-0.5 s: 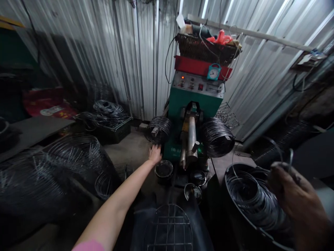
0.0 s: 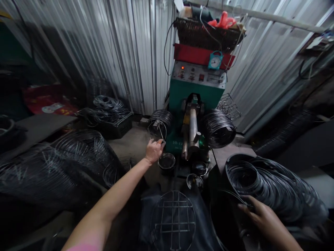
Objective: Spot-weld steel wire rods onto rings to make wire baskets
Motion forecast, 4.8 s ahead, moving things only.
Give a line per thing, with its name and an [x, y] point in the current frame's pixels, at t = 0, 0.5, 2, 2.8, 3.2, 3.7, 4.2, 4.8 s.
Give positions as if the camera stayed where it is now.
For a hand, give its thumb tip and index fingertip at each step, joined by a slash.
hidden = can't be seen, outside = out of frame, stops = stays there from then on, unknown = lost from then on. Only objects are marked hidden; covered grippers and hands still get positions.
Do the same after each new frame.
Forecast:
wire basket frame: [174, 220] [174, 220] [173, 223] [172, 224] stops
steel wire ring: [231, 213] [231, 215] [173, 229] stops
steel wire ring: [157, 132] [126, 177] hidden [132, 226] [136, 229] [143, 225] [143, 223] [141, 225]
left hand: [165, 144]/[163, 141] [140, 161]/[139, 161] unknown
right hand: [238, 204]/[237, 201] [249, 217]/[242, 207] [192, 218]/[190, 209] [191, 227]/[190, 211] [191, 227]/[191, 213] [194, 221]/[192, 211] [193, 220]/[190, 210] [191, 224]/[191, 210]

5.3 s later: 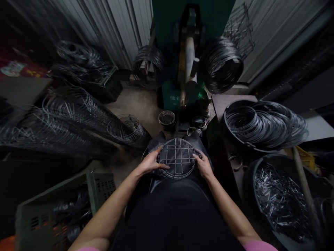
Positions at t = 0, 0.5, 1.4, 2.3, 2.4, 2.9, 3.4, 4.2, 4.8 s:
steel wire ring: [154, 156] [133, 135] [179, 141] [177, 154] stops
left hand: [168, 166]/[165, 143] [141, 134]/[139, 129] [160, 144]/[161, 137] [165, 149]/[165, 144] [165, 149]/[165, 144] [163, 151]/[165, 145] [171, 167]/[164, 144] [167, 143]/[162, 135] [187, 142]/[180, 145]
right hand: [193, 153]/[192, 148] [197, 152]/[196, 148] [196, 149]/[192, 148] [194, 151]/[192, 145] [194, 152]/[192, 146] [194, 151]/[191, 145] [192, 153]/[191, 146] [199, 141]/[200, 139] [208, 144]/[209, 144]

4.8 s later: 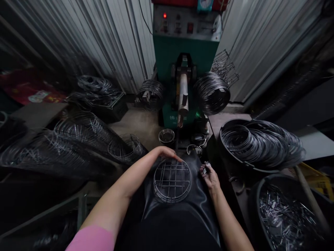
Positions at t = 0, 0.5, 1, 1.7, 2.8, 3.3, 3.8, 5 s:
wire basket frame: [172, 180] [164, 190] [158, 196] [178, 147] [178, 146] [177, 145] [178, 139] [176, 132]
left hand: [182, 162]/[175, 166] [163, 177]/[166, 164] [154, 185]/[158, 169] [175, 156]/[174, 139] [176, 154]/[176, 138] [175, 151]/[175, 137] [175, 144]/[174, 130] [177, 134]/[175, 122]
right hand: [204, 164]/[206, 164] [202, 174]/[202, 174] [195, 186]/[195, 182] [186, 158]/[187, 151] [182, 152]/[178, 149] [180, 151]/[176, 149] [180, 144]/[177, 143] [187, 132]/[185, 131]

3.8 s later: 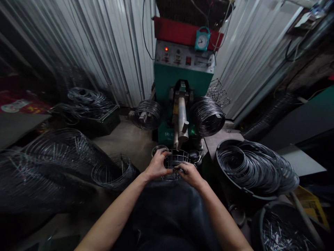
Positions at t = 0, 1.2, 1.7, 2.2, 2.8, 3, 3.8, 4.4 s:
wire basket frame: [175, 165] [173, 155] [174, 154] [172, 161] [170, 170] [171, 173] [174, 172] [174, 181]
left hand: [172, 170]/[171, 154] [174, 157]/[172, 144] [175, 152]/[172, 141] unknown
right hand: [177, 170]/[174, 169] [185, 155]/[182, 155] [185, 152]/[185, 151] [201, 177]/[202, 176] [205, 180]/[205, 182] [206, 183]/[206, 181] [194, 191]/[191, 184] [181, 186]/[177, 185]

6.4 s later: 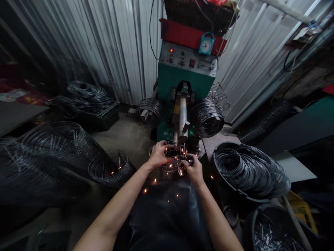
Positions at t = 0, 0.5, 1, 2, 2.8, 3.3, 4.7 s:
wire basket frame: [174, 157] [171, 153] [169, 152] [174, 173] [172, 169] [172, 160] [170, 153]
left hand: [172, 159]/[173, 146] [172, 153]/[170, 141] [165, 161]/[155, 143] [168, 179]/[172, 160] [167, 175]/[170, 158] [170, 165]/[170, 149] [166, 159]/[157, 143]
right hand: [182, 160]/[183, 157] [189, 178]/[190, 177] [195, 180]/[196, 180] [183, 180]/[182, 171] [179, 177]/[171, 172] [179, 165]/[172, 161] [203, 179]/[203, 178]

